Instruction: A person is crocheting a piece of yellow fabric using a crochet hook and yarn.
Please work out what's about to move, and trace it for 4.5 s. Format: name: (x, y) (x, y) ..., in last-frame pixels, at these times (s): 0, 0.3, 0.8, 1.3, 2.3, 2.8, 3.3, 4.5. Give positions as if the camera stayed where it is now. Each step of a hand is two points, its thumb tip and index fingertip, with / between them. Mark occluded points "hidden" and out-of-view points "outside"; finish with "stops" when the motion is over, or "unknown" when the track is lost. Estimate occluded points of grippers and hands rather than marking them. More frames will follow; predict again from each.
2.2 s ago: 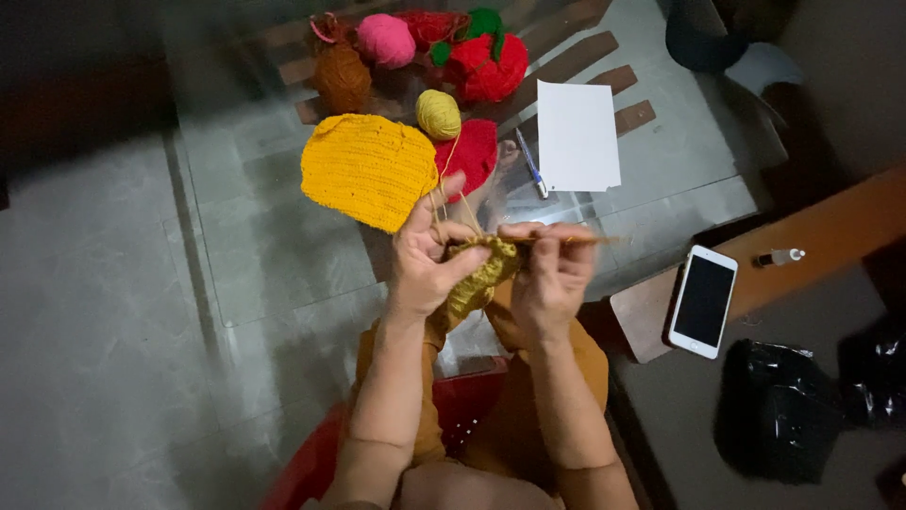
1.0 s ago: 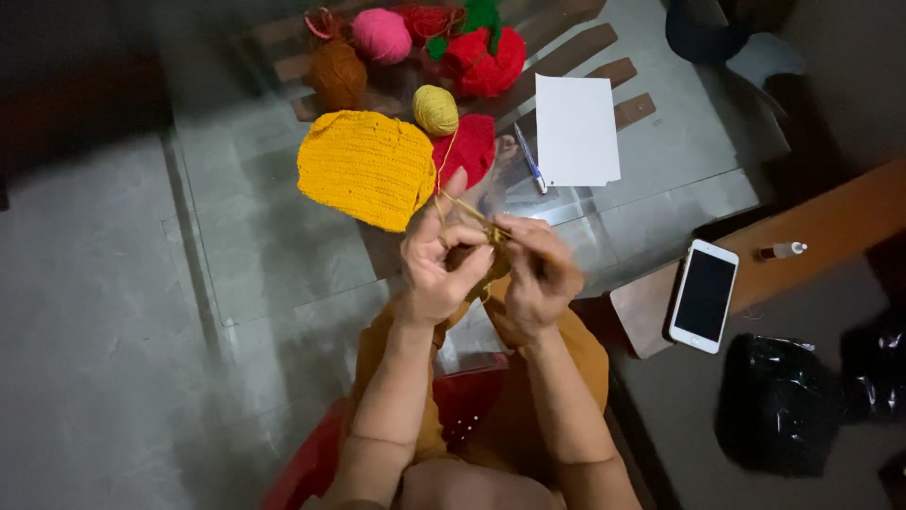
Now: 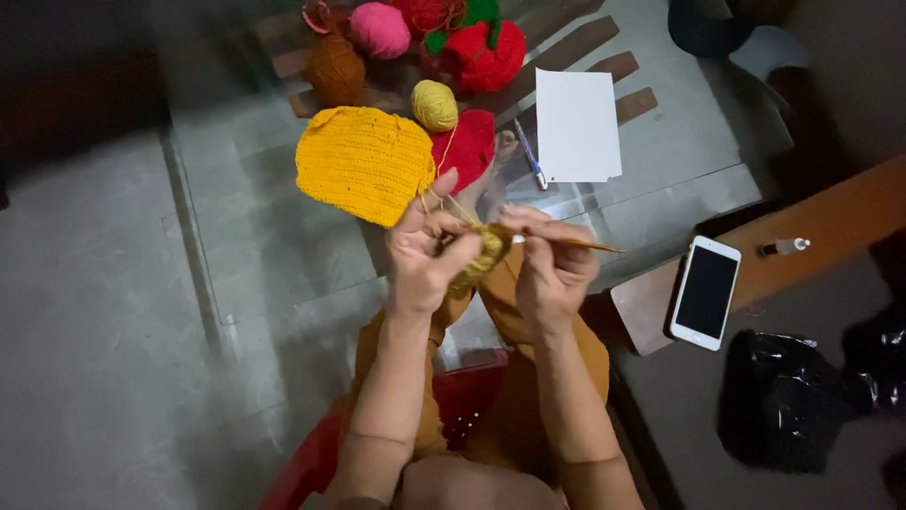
gold crochet hook: (555, 239) (577, 227) (559, 241) (567, 239) (517, 267) (534, 262) (523, 261) (553, 215)
mustard yellow crochet piece: (478, 261) (493, 275) (482, 280) (490, 271) (472, 272) (458, 267) (478, 259) (504, 267)
left hand: (486, 244)/(457, 182) (461, 223)/(465, 217) (492, 267)/(395, 154) (459, 248)/(443, 176) (484, 245)/(447, 168) (448, 236)/(426, 175) (496, 253)/(467, 185) (508, 242)/(473, 179)
right hand: (526, 234)/(531, 236) (574, 225)/(579, 223) (538, 236)/(543, 236) (546, 228)/(555, 230) (489, 239)/(487, 237) (516, 257)/(525, 252) (495, 254)/(500, 244) (558, 209)/(558, 212)

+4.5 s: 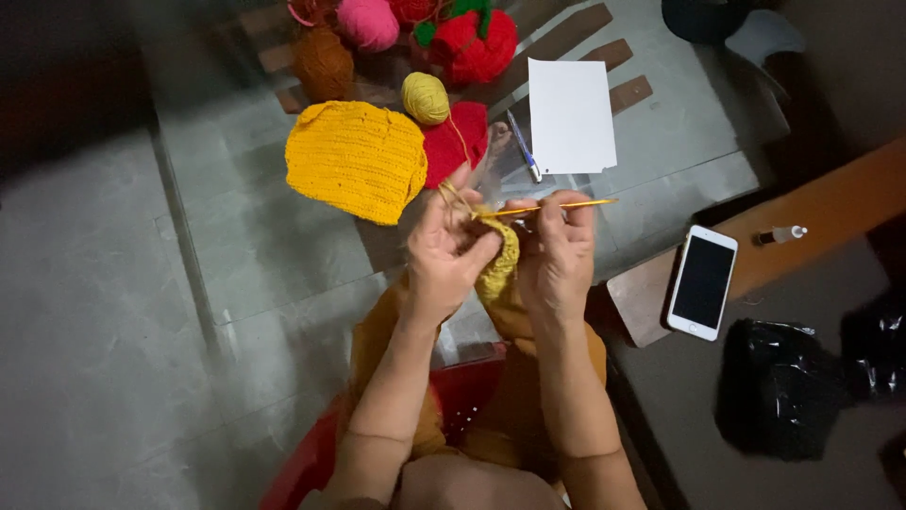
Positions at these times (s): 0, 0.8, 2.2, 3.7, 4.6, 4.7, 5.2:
gold crochet hook: (545, 207) (550, 219) (590, 251) (567, 169) (608, 213) (582, 206) (512, 227)
mustard yellow crochet piece: (497, 261) (505, 264) (502, 350) (526, 213) (535, 271) (532, 271) (476, 269)
left hand: (500, 235)/(463, 172) (504, 264)/(482, 190) (463, 322)/(451, 282) (519, 233)/(515, 188) (482, 235)/(493, 253) (494, 237)/(521, 170) (461, 251)/(491, 159)
right hand: (550, 201)/(550, 204) (552, 212)/(560, 210) (599, 243)/(599, 240) (569, 160)/(570, 156) (611, 208)/(610, 200) (581, 217)/(580, 207) (516, 220)/(514, 213)

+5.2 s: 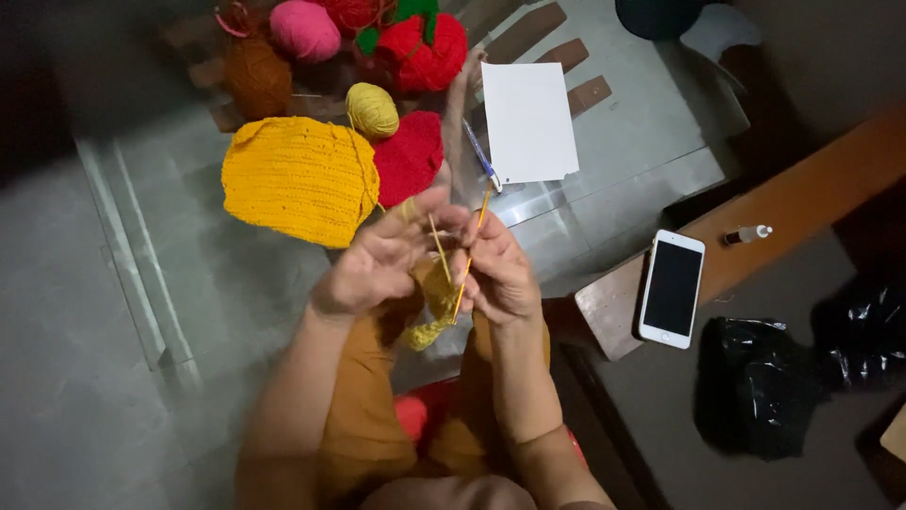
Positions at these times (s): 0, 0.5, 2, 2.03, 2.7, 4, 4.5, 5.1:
gold crochet hook: (471, 255) (492, 248) (516, 238) (513, 235) (482, 215) (505, 246) (490, 233) (507, 242)
mustard yellow crochet piece: (436, 303) (431, 305) (441, 253) (440, 252) (419, 275) (426, 289) (426, 288) (425, 296)
left hand: (412, 292)/(438, 191) (442, 289)/(453, 201) (460, 250)/(382, 166) (459, 248)/(378, 165) (444, 255)/(392, 163) (441, 258)/(396, 168) (446, 254)/(404, 171) (431, 257)/(408, 177)
right hand: (475, 248)/(473, 240) (496, 240)/(493, 233) (503, 230)/(510, 232) (500, 230)/(507, 232) (501, 210)/(500, 209) (499, 244)/(499, 242) (485, 229)/(494, 230) (501, 236)/(505, 238)

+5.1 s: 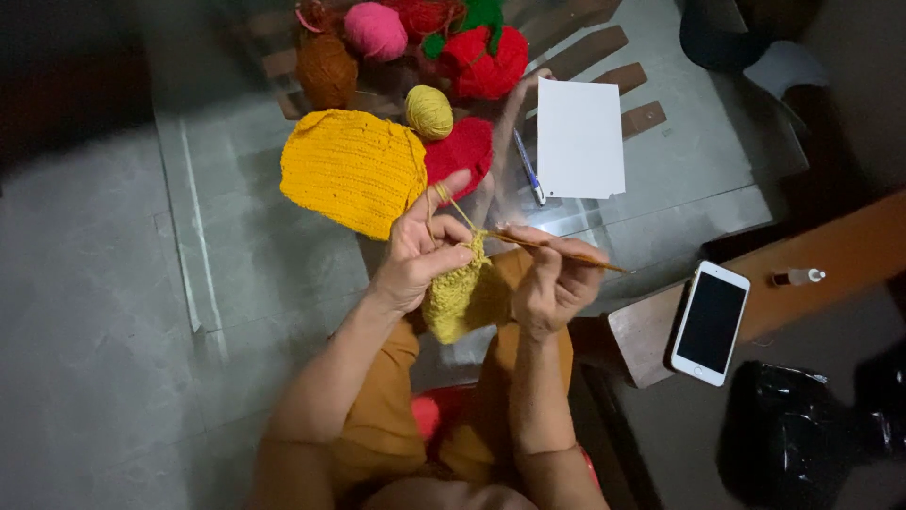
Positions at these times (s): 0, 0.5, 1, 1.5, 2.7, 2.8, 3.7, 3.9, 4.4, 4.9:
gold crochet hook: (552, 251) (516, 238) (534, 241) (518, 249) (524, 248) (510, 242) (540, 260) (537, 262) (519, 269) (523, 248)
mustard yellow crochet piece: (464, 293) (466, 284) (475, 271) (468, 288) (473, 283) (472, 283) (461, 295) (465, 292) (473, 283) (467, 280)
left hand: (474, 256)/(461, 177) (495, 258)/(467, 176) (499, 257)/(466, 179) (490, 248)/(443, 172) (493, 257)/(468, 179) (494, 255)/(464, 179) (449, 246)/(456, 194) (475, 256)/(470, 182) (482, 248)/(447, 179) (460, 238)/(446, 177)
right hand: (547, 244)/(551, 246) (514, 232)/(523, 236) (535, 234)/(541, 239) (500, 236)/(508, 239) (518, 243)/(528, 244) (500, 240)/(511, 241) (530, 254)/(537, 255) (529, 254)/(538, 254) (504, 255)/(513, 255) (532, 250)/(540, 249)

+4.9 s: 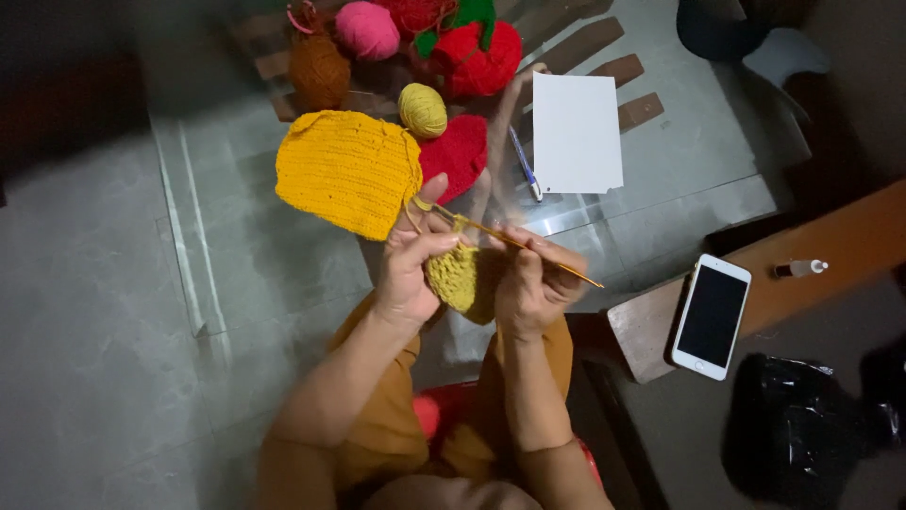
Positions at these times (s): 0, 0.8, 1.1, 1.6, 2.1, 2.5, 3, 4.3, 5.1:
gold crochet hook: (518, 246) (545, 252) (521, 253) (513, 256) (540, 271) (546, 289) (514, 266) (521, 255) (526, 250)
mustard yellow crochet piece: (463, 279) (490, 254) (477, 260) (481, 259) (485, 271) (483, 284) (478, 277) (480, 270) (481, 279)
left hand: (455, 238)/(440, 176) (475, 244)/(452, 189) (481, 247)/(460, 189) (487, 248)/(459, 189) (470, 242)/(456, 190) (462, 251)/(462, 200) (490, 263)/(475, 198) (486, 247)/(437, 179) (450, 234)/(451, 256)
right hand: (528, 248)/(535, 247) (547, 249)/(557, 250) (517, 251)/(528, 251) (513, 259)/(524, 259) (536, 268)/(544, 267) (533, 286)/(540, 286) (498, 263)/(510, 265) (499, 241)/(513, 243) (518, 244)/(528, 245)

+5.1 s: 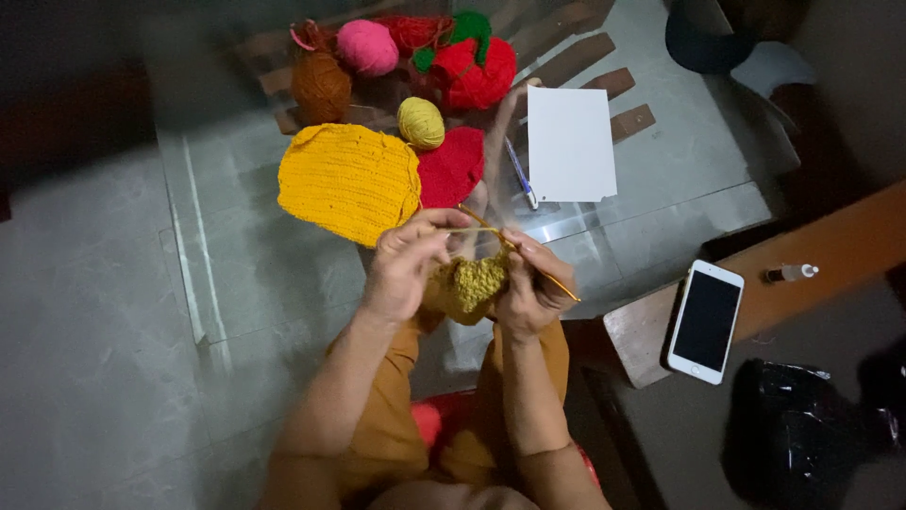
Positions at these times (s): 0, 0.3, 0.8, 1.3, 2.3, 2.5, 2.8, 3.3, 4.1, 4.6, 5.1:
gold crochet hook: (521, 255) (511, 258) (523, 255) (530, 264) (538, 238) (542, 239) (538, 249) (538, 248) (535, 251) (502, 272) (529, 265)
mustard yellow crochet piece: (477, 283) (477, 290) (471, 280) (463, 288) (476, 296) (486, 300) (485, 293) (482, 300) (446, 299) (460, 269) (460, 287)
left hand: (447, 240)/(448, 261) (491, 266)/(453, 181) (477, 247)/(437, 187) (465, 247)/(441, 191) (454, 237)/(457, 236) (454, 235)/(449, 271) (480, 277)/(421, 171) (494, 284)/(440, 189) (456, 262)/(436, 191) (460, 247)/(419, 183) (467, 260)/(439, 190)
right hand: (513, 249)/(523, 250) (502, 255)/(511, 253) (508, 248)/(517, 247) (521, 262)/(526, 260) (542, 232)/(543, 230) (553, 232)/(546, 233) (539, 239)/(539, 239) (553, 250)/(549, 248) (530, 247)/(528, 248) (476, 246)/(480, 251) (519, 262)/(523, 261)

